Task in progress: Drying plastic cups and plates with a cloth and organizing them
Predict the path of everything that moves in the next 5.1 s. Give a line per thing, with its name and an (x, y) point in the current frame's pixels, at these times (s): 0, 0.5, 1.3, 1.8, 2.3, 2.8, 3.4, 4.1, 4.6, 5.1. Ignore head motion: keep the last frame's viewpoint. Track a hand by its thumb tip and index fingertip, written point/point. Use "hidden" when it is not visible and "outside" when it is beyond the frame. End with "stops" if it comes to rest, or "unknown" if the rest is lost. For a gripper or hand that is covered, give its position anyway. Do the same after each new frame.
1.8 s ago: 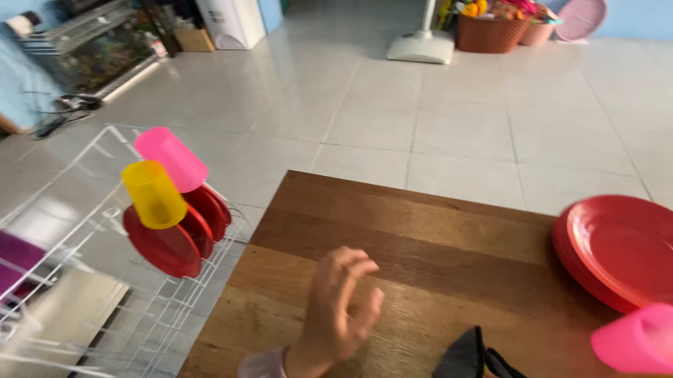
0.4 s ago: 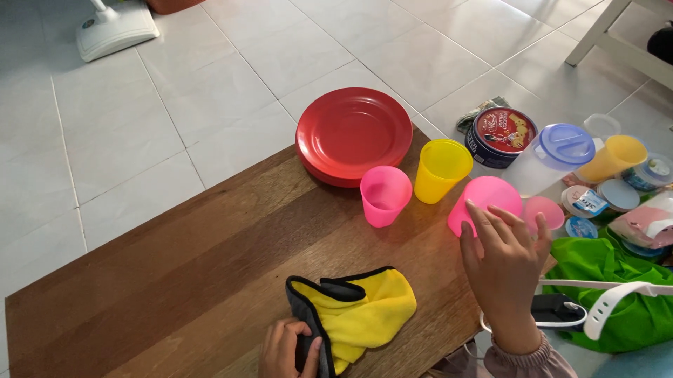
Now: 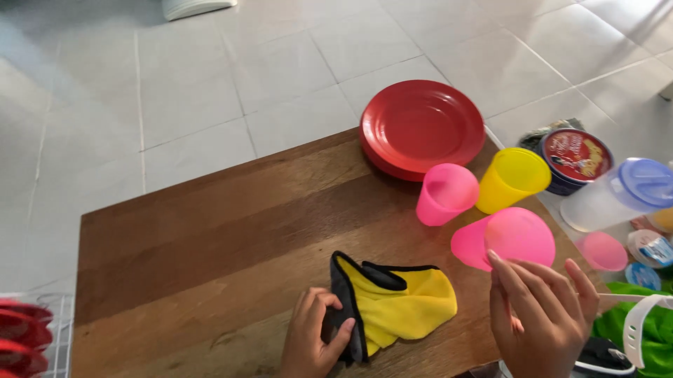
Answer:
pink plastic cup: (503, 242) (325, 327) (268, 293) (291, 277) (253, 264) (281, 290) (287, 293) (287, 294) (290, 293) (298, 308)
yellow and gray cloth: (389, 305) (366, 300) (354, 317) (304, 333) (265, 318) (284, 332) (293, 312) (292, 325) (291, 315) (304, 300)
left hand: (350, 318)/(340, 310) outside/(290, 308) (275, 300)/(253, 266) (289, 283)/(302, 262) (243, 261)/(247, 246) (258, 272)/(289, 307) (264, 283)/(285, 285) (257, 275)/(288, 292) (264, 277)/(287, 283) (276, 280)/(321, 275)
right hand: (502, 266)/(490, 257) outside/(321, 369) (405, 307)/(400, 301) (285, 278)/(301, 270) (272, 303)/(245, 275) (294, 375)/(262, 368) (306, 371)/(281, 331) (300, 367)/(270, 372) (310, 344)/(281, 343) (317, 312)/(294, 304)

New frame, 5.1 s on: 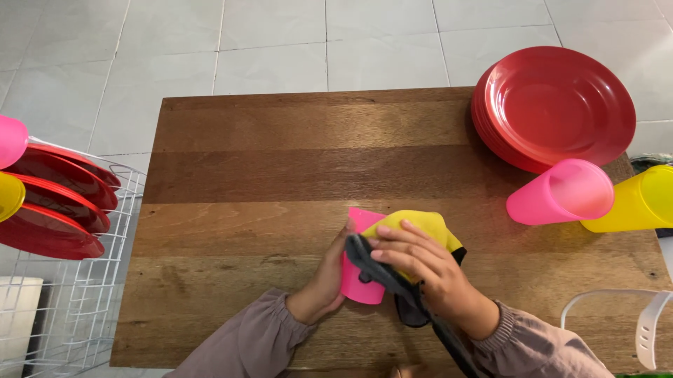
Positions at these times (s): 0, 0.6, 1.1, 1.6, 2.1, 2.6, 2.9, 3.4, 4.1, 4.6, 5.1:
pink plastic cup: (363, 257) (367, 244) (363, 243) (366, 253) (367, 254) (368, 254) (349, 230) (352, 226) (354, 227) (351, 228) (356, 226)
yellow and gray cloth: (407, 257) (405, 254) (403, 252) (406, 249) (406, 248) (409, 245) (392, 265) (394, 257) (394, 252) (390, 257) (396, 248)
left hand: (350, 223)/(393, 232) (344, 217)/(378, 228) (345, 217)/(379, 226) (350, 217)/(371, 213) (348, 224)/(370, 225) (348, 224)/(372, 223) (320, 208)/(371, 212) (337, 208)/(375, 216) (331, 207)/(373, 222) (327, 200)/(356, 188) (335, 209)/(351, 200)
right hand: (402, 271)/(376, 254) (399, 278)/(367, 262) (397, 270)/(366, 253) (398, 261)/(380, 242) (414, 257)/(385, 240) (424, 254)/(387, 236) (359, 299)/(337, 293) (368, 288)/(344, 278) (372, 281)/(348, 275) (362, 291)/(341, 285) (369, 279)/(349, 270)

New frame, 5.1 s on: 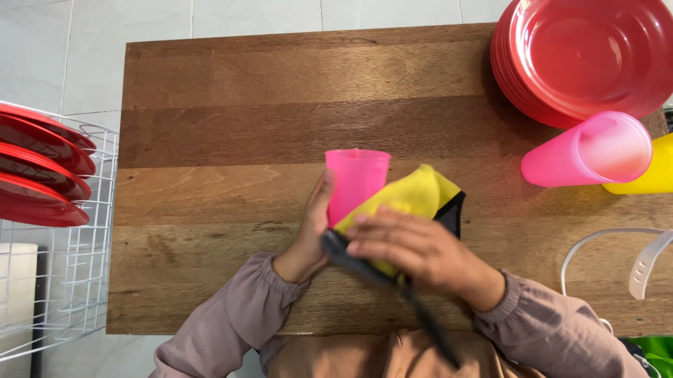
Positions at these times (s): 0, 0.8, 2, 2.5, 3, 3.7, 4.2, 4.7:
pink plastic cup: (354, 191) (361, 196) (362, 205) (361, 205) (358, 199) (363, 219) stops
yellow and gray cloth: (400, 218) (398, 218) (399, 225) (396, 233) (401, 234) (410, 217) (412, 221) (411, 227)
left hand: (331, 173)/(348, 161) (347, 181)/(353, 165) (356, 189)/(352, 165) (345, 186)/(362, 175) (335, 182)/(356, 174) (349, 186)/(371, 173) (354, 185)/(367, 160) (355, 187)/(362, 164)
right hand: (369, 253)/(347, 243) (379, 249)/(353, 240) (389, 246)/(364, 235) (390, 265)/(358, 254) (403, 265)/(359, 250) (410, 231)/(396, 193) (411, 229)/(395, 210) (397, 243)/(383, 219)

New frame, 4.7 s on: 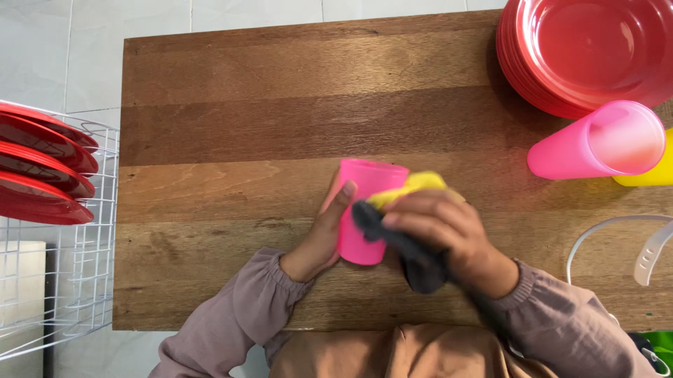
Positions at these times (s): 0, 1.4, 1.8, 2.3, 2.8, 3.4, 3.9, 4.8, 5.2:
pink plastic cup: (367, 211) (354, 198) (373, 220) (360, 177) (357, 179) (373, 200) (392, 219) (384, 235) (391, 219)
yellow and gray cloth: (413, 223) (405, 229) (426, 215) (407, 220) (404, 222) (419, 214) (450, 233) (409, 271) (407, 260)
left hand: (357, 182)/(364, 158) (327, 173)/(374, 173) (361, 187)/(380, 178) (336, 160)/(389, 168) (327, 154)/(368, 159) (402, 230)/(389, 175) (406, 242)/(412, 218) (391, 248)/(387, 208) (345, 180)/(375, 182)
right hand: (399, 239)/(385, 215) (380, 260)/(360, 253) (413, 221)/(418, 182) (396, 254)/(374, 245) (394, 259)/(372, 253) (402, 266)/(421, 227) (373, 267)/(393, 245) (393, 259)/(404, 260) (410, 246)/(414, 248)

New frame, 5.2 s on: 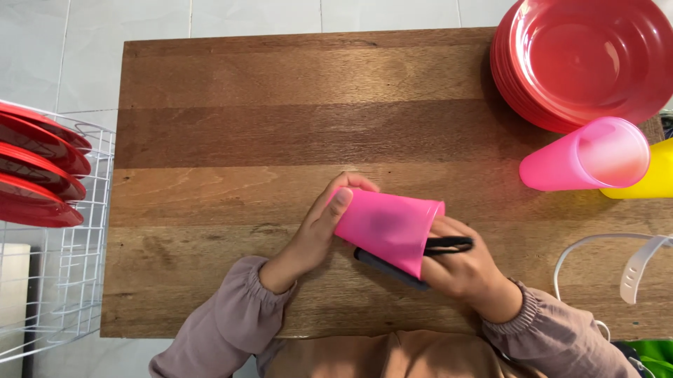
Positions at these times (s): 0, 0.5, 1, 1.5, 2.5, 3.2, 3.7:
pink plastic cup: (387, 227) (391, 216) (397, 213) (395, 210) (401, 195) (392, 212) (375, 212)
yellow and gray cloth: (402, 268) (414, 275) (417, 275) (416, 271) (417, 262) (405, 262) (402, 254)
left hand: (343, 188)/(372, 190) (364, 223)/(367, 188) (368, 219)/(374, 183) (369, 214)/(375, 177) (374, 211)/(370, 169) (372, 221)/(364, 169) (353, 195)/(347, 170)
right hand: (406, 253)/(409, 256) (392, 262)/(381, 235) (391, 267)/(386, 229) (392, 256)/(388, 227) (397, 249)/(393, 225) (393, 256)/(391, 223) (377, 251)/(379, 229)

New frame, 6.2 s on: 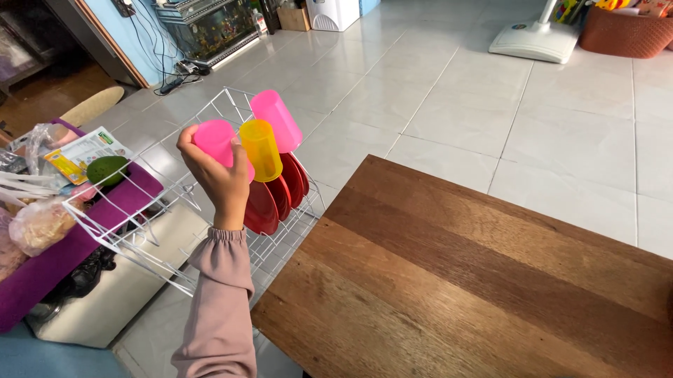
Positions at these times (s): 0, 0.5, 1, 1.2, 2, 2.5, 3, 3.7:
pink plastic cup: (223, 150) (231, 168) (319, 194) (319, 194) hidden hidden hidden hidden
red plastic plate: outside outside outside outside outside outside (668, 316) (495, 259)
left hand: (234, 144)/(197, 127) (242, 164)/(202, 150) (450, 325)/(458, 314) outside/(508, 370) (472, 371)/(494, 358) outside/(487, 359) (491, 287)/(517, 284) (435, 239)/(446, 232)

